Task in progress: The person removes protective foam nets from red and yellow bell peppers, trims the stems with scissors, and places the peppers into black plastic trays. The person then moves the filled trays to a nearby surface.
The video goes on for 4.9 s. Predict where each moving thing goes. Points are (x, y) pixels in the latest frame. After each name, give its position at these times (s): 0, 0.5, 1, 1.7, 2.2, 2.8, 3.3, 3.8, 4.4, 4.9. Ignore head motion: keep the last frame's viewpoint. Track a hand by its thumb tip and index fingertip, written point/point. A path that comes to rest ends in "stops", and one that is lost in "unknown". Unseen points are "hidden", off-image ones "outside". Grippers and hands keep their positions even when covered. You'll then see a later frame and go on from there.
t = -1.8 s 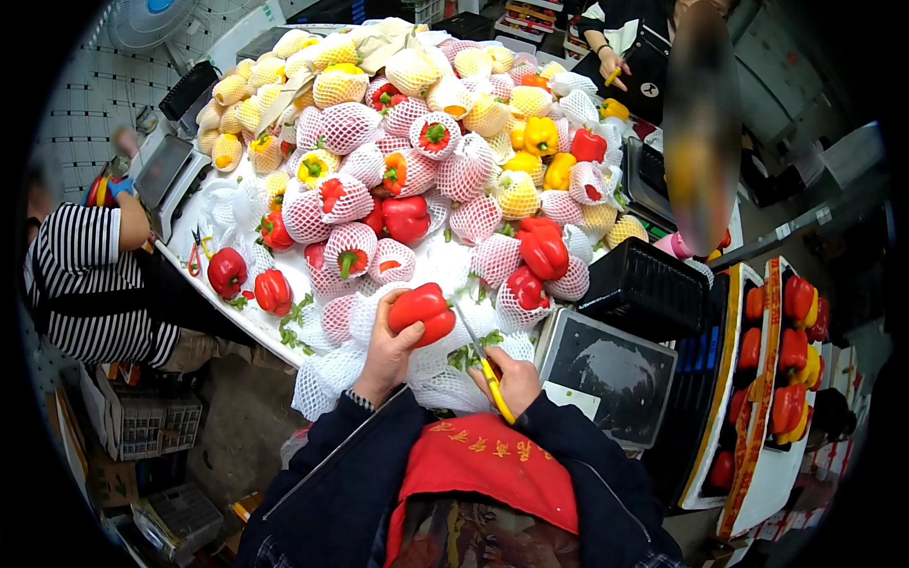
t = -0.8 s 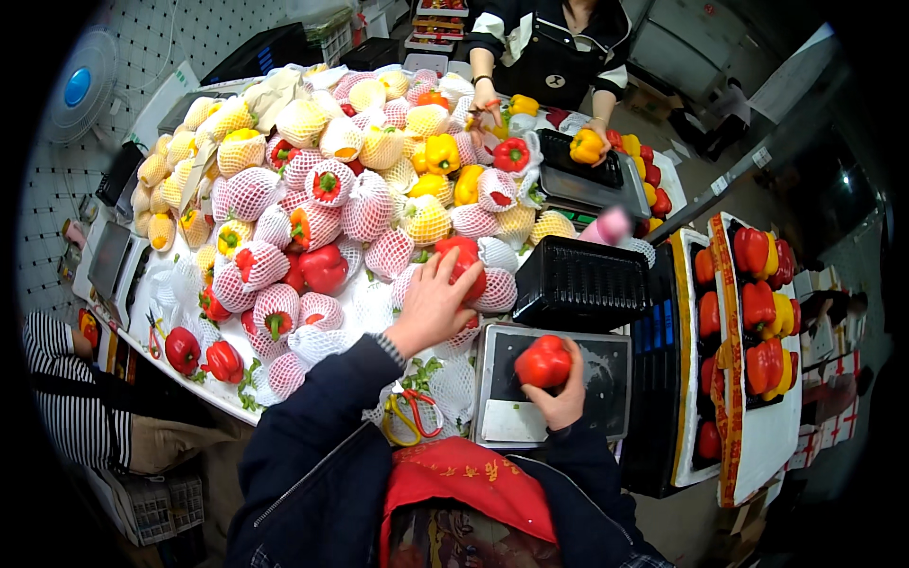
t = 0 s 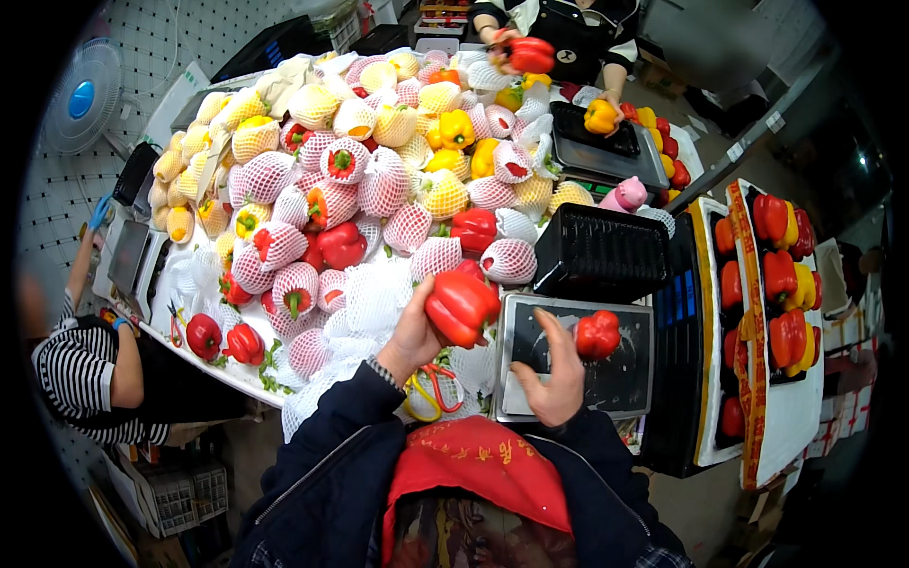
red bell pepper: (462, 307) (494, 376) (561, 357) (552, 367) stops
yellow bell pepper: (256, 136) (256, 136) (256, 136) (256, 136) (266, 133) (295, 201) (368, 309) (331, 334) (363, 355) (354, 369)
white foam net: (256, 142) (256, 142) (256, 142) (265, 142) (276, 142) (314, 237) (376, 271) (426, 303) (423, 323) (423, 323)
left hand: (426, 274)/(470, 278) (493, 367)/(485, 318) (329, 308)/(325, 300) (269, 140)/(240, 132) (286, 130)/(250, 131) (321, 239)/(262, 189) (387, 340)/(339, 279) (296, 338)/(346, 310) (365, 357)/(336, 311) (343, 378)/(349, 348)
right hand: (515, 369)/(543, 318) (494, 402)/(506, 333) (555, 379)/(588, 342) (519, 374)/(520, 358) (510, 373)/(510, 361) (424, 277)/(425, 257) (410, 283)/(406, 267) (457, 262)/(444, 260) (376, 375)/(373, 310) (436, 392)/(434, 357)

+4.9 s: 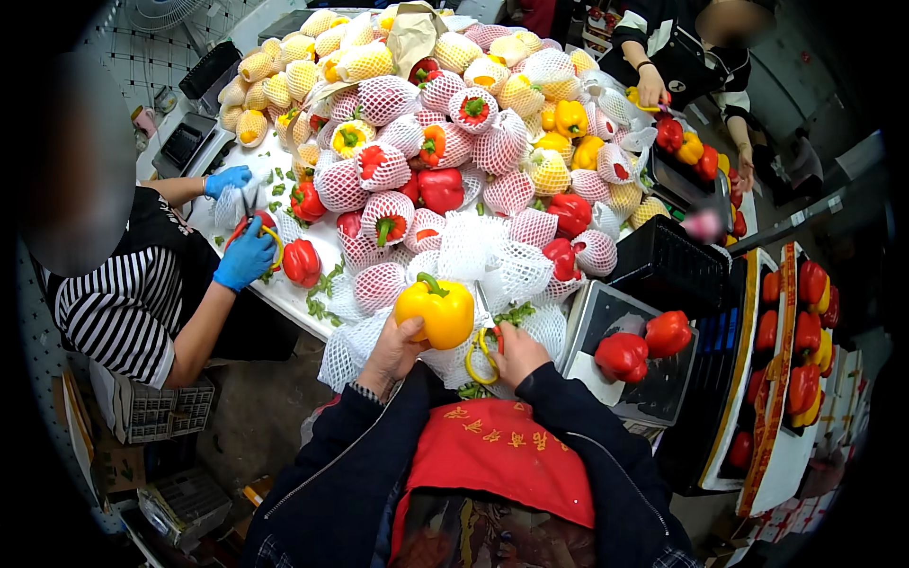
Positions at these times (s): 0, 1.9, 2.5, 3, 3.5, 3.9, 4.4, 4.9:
scissors with yellow and red handles: (486, 344) hidden hidden hidden (531, 367) stops
yellow bell pepper: (435, 312) (492, 334) (544, 349) (554, 364) (615, 415) (659, 396) stops
left hand: (421, 319)/(426, 292) (494, 369)/(492, 291) (536, 397)/(527, 293) (533, 399)/(555, 325) (587, 444)/(638, 370) (507, 405)/(501, 405) (434, 421)/(430, 417) (446, 429)/(438, 423)
right hand: (492, 358)/(500, 323) (494, 342)/(508, 292) (574, 328)/(535, 312) (561, 370)/(567, 329) (579, 445)/(627, 397) (628, 411)/(679, 388) (692, 302)/(700, 280) (688, 288)/(691, 285)

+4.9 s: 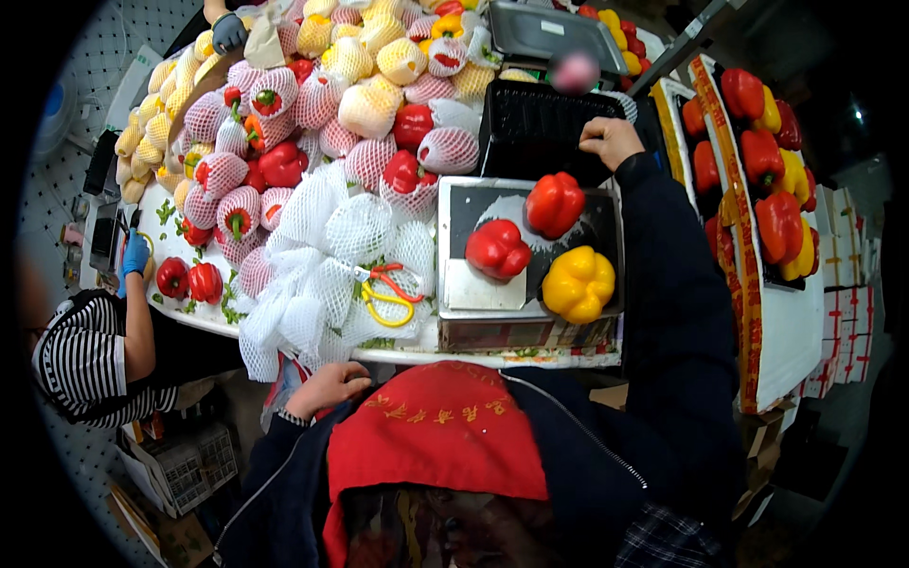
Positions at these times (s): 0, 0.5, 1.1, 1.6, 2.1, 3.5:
red bell pepper: (497, 250) (497, 250) (491, 244) (351, 266) (346, 269) (382, 292)
yellow bell pepper: (578, 284) (578, 284) (578, 284) (578, 284) (572, 277) (430, 279)
black plastic tray: (551, 125) (538, 100) (384, 215) (410, 227) (397, 231) (446, 272)
left hand: (368, 385)/(365, 381) (374, 290)/(394, 278) (331, 247)/(335, 228) (321, 264)/(357, 245) (315, 264)/(333, 247) (354, 280)/(380, 264)
right hand: (581, 148)/(584, 143) (591, 134)/(588, 126) (479, 265)/(499, 222) (378, 316)/(341, 287) (541, 289)/(581, 239) (544, 226)/(574, 182)

